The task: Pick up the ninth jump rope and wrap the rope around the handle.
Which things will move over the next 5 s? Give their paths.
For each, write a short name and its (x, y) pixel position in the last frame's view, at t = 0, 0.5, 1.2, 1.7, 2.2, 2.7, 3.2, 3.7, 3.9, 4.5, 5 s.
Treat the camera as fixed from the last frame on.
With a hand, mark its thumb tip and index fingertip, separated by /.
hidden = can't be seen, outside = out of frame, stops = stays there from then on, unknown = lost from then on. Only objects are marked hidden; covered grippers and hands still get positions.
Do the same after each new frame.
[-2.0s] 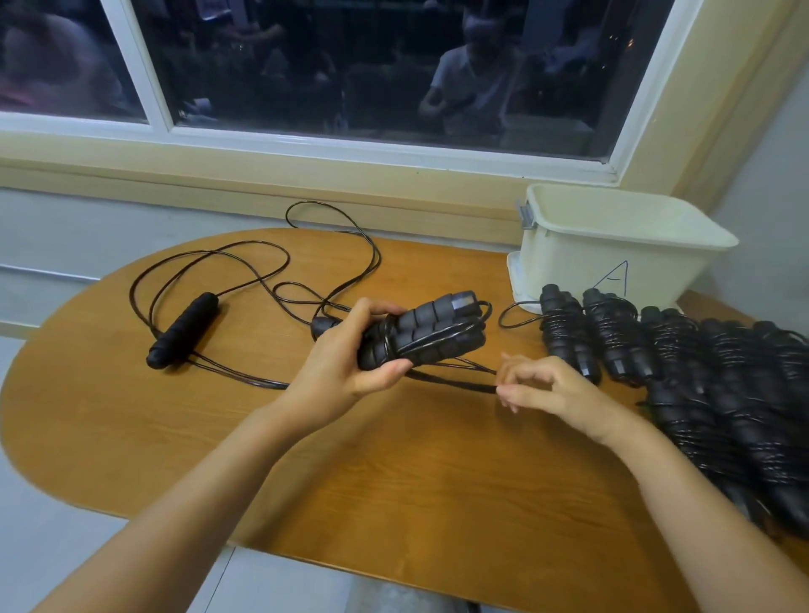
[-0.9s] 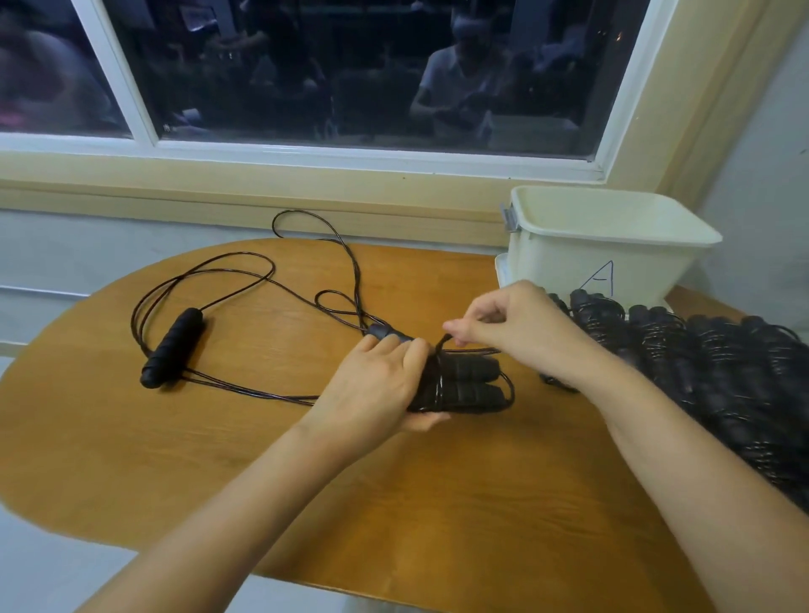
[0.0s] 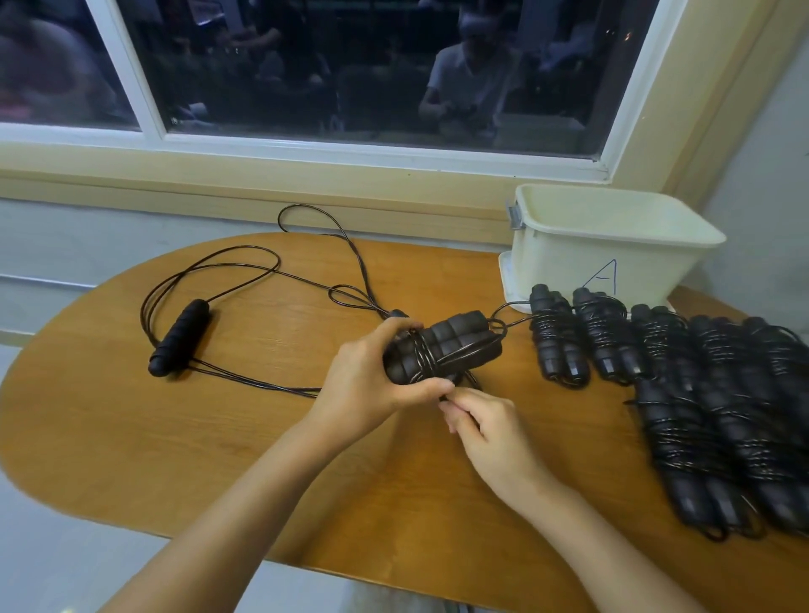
black jump rope with paired handles: (439, 349) (432, 369) (421, 386) (397, 376) (438, 428) (399, 362) (411, 351) (371, 376) (382, 378) (396, 374) (381, 377)
single black handle of a loose jump rope: (397, 317) (397, 317) (397, 317) (397, 317) (397, 317) (397, 317) (397, 317) (397, 317) (397, 317) (470, 367) (466, 367)
left hand: (459, 383)/(427, 321) (432, 403)/(416, 341) (422, 421)/(412, 362) (398, 410)/(387, 350) (437, 460)/(422, 390) (417, 374)/(379, 330) (429, 381)/(384, 322) (381, 391)/(351, 356) (392, 395)/(363, 363) (413, 388)/(378, 360) (395, 392)/(363, 363)
right hand: (444, 398)/(437, 415) (449, 421)/(450, 423) (493, 405)/(525, 422) (505, 390)/(516, 411) (448, 322)/(463, 346) (448, 355)/(447, 389) (423, 428)/(421, 426) (452, 346)/(470, 357) (463, 354)/(468, 367) (470, 341)/(457, 331) (448, 364)/(471, 364)

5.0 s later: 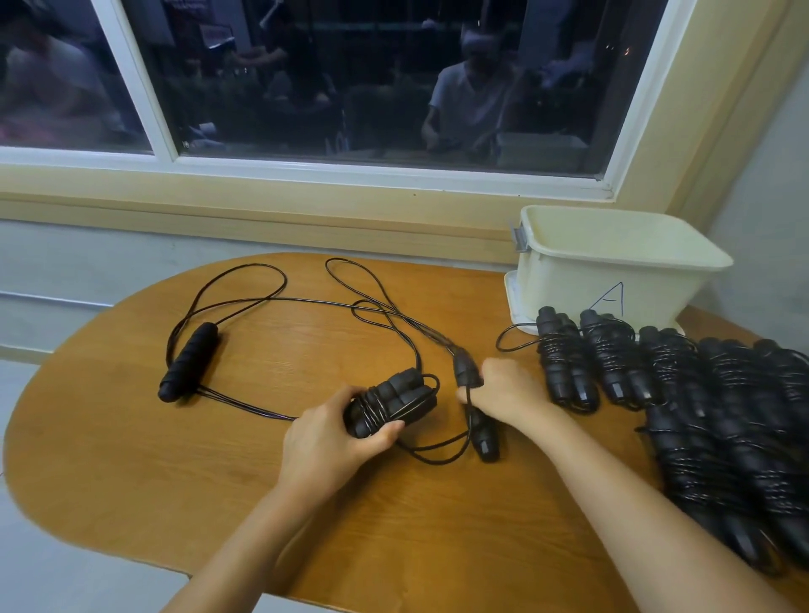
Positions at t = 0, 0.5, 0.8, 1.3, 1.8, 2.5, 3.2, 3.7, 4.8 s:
black jump rope with paired handles: (389, 404) (360, 403) (371, 392) (454, 361) (439, 369) (450, 419) (431, 372) (433, 377) (480, 340)
single black handle of a loose jump rope: (477, 406) (483, 314) (464, 326) (505, 369) (505, 369) (505, 369) (505, 369) (505, 369) hidden
left hand: (403, 421)/(371, 389) (377, 419)/(346, 388) (381, 414)/(356, 376) (465, 395)/(435, 342) (448, 401)/(428, 350) (453, 454)/(428, 393) (457, 397)/(411, 359) (451, 385)/(426, 384) (460, 377)/(452, 324)
right hand: (455, 388)/(479, 388) (482, 326)/(500, 303) (468, 335)/(471, 315) (469, 447)/(451, 460) (498, 440)/(503, 475) (452, 357)/(474, 384) (452, 403)/(445, 410) (443, 402)/(481, 366) (491, 350)/(495, 310)

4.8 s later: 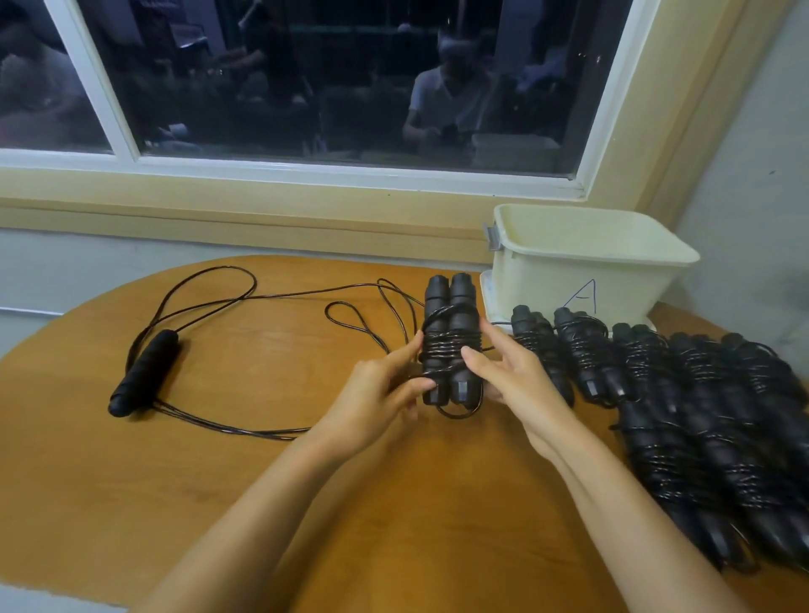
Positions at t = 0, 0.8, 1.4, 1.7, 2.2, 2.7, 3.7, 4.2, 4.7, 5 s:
black jump rope with paired handles: (451, 341) (436, 343) (466, 356) (462, 348) (449, 356) (457, 357) (441, 368) (444, 367) (439, 362) (434, 372)
left hand: (431, 381)/(422, 325) (422, 358)/(433, 358) (449, 372)/(463, 368) (438, 366)/(455, 357) (430, 369)/(437, 352) (440, 368)/(436, 340) (435, 366)/(421, 314) (428, 360)/(418, 316) (433, 358)/(413, 311) (436, 365)/(415, 320)
right hand: (462, 351)/(466, 309) (408, 377)/(448, 306) (449, 402)/(477, 321) (450, 385)/(483, 314) (433, 387)/(462, 323) (436, 381)/(475, 325) (432, 385)/(464, 327) (446, 387)/(464, 329) (451, 377)/(459, 330) (414, 397)/(458, 333)

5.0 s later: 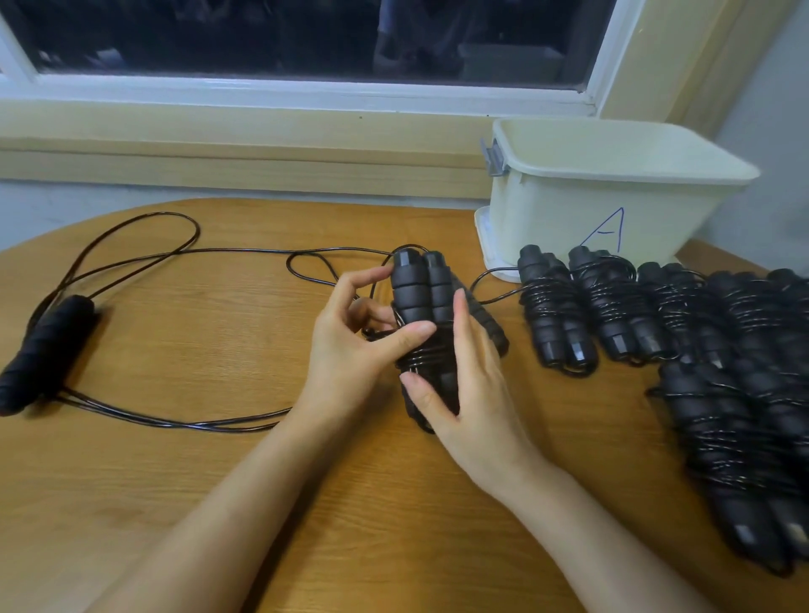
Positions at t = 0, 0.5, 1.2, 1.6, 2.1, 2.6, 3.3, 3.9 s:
black jump rope with paired handles: (427, 336) (453, 322) (446, 319) (440, 321) (428, 328) (437, 327) (433, 328) (451, 326)
left hand: (429, 328)/(398, 268) (437, 339)/(419, 263) (422, 324)/(403, 278) (424, 326)/(396, 267) (436, 328)/(409, 288) (408, 321)/(399, 283) (423, 318)/(394, 282) (443, 340)/(422, 280)
right hand: (401, 372)/(457, 283) (400, 380)/(490, 279) (427, 354)/(468, 274) (428, 352)/(454, 275) (395, 380)/(449, 281) (433, 351)/(471, 265) (465, 333)/(452, 278) (415, 370)/(471, 284)

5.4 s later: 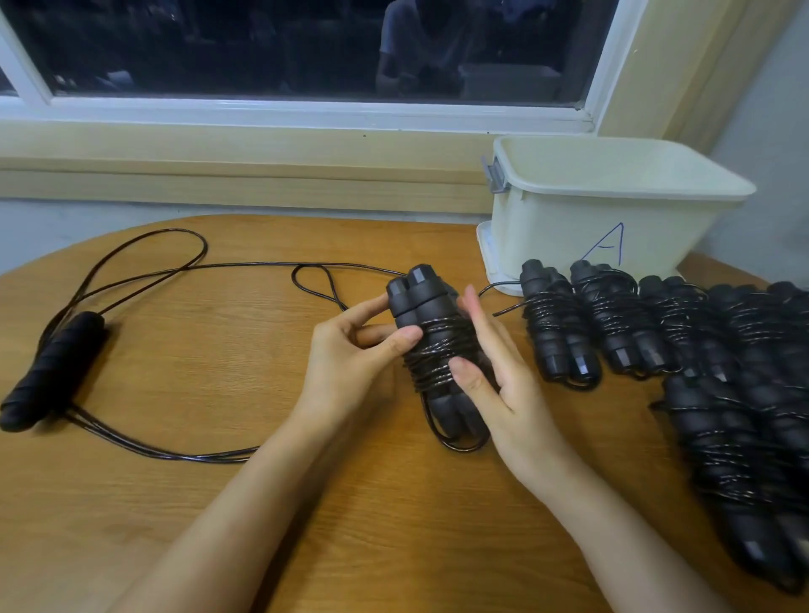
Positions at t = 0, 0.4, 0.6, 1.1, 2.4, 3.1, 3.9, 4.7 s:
black jump rope with paired handles: (440, 354) (431, 357) (435, 355) (454, 343) (436, 350) (449, 351) (436, 348) (461, 355)
left hand: (417, 336)/(403, 289) (430, 337)/(400, 291) (431, 339)/(404, 296) (432, 349)/(414, 291) (436, 342)/(426, 314) (419, 332)/(417, 314) (413, 324)/(405, 318) (439, 362)/(437, 325)
right hand: (450, 353)/(466, 285) (412, 388)/(432, 301) (401, 411)/(441, 303) (429, 388)/(478, 295) (409, 388)/(447, 294) (428, 378)/(441, 302) (439, 365)/(445, 293) (433, 387)/(457, 306)

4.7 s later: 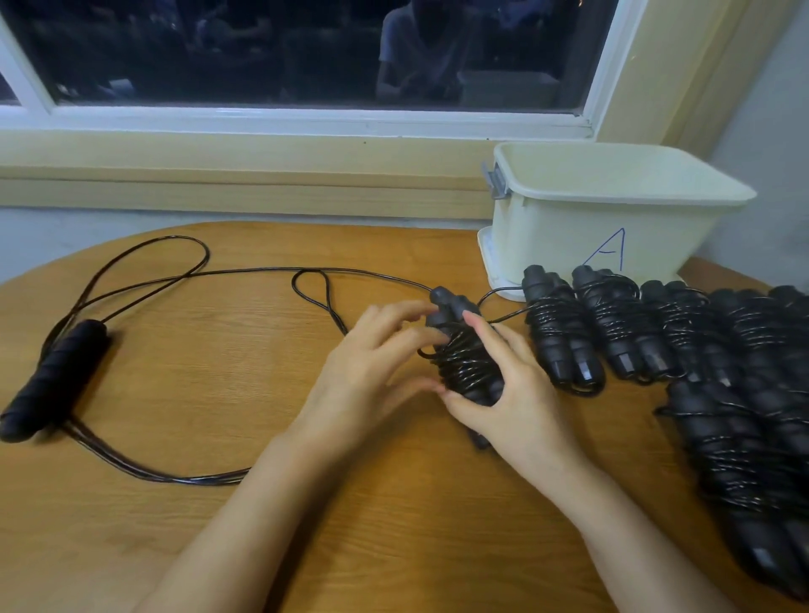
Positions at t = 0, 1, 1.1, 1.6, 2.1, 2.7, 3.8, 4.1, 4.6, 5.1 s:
black jump rope with paired handles: (465, 361) (440, 357) (433, 361) (422, 363) (457, 352) (445, 358) (421, 367) (445, 357) (426, 377) (419, 394)
left hand: (443, 369)/(440, 332) (382, 300)/(393, 329) (373, 301)/(390, 326) (399, 315)/(379, 326) (414, 321)/(436, 353) (391, 303)/(397, 335) (389, 315)/(399, 325) (408, 319)/(435, 328) (385, 303)/(420, 297) (366, 295)/(410, 312)
right hand: (437, 394)/(461, 312) (424, 405)/(431, 313) (422, 409)/(430, 313) (411, 403)/(437, 306) (423, 380)/(470, 288) (429, 402)/(457, 303) (422, 412)/(418, 340) (424, 393)/(446, 316) (411, 423)/(419, 339) (397, 442)/(406, 339)

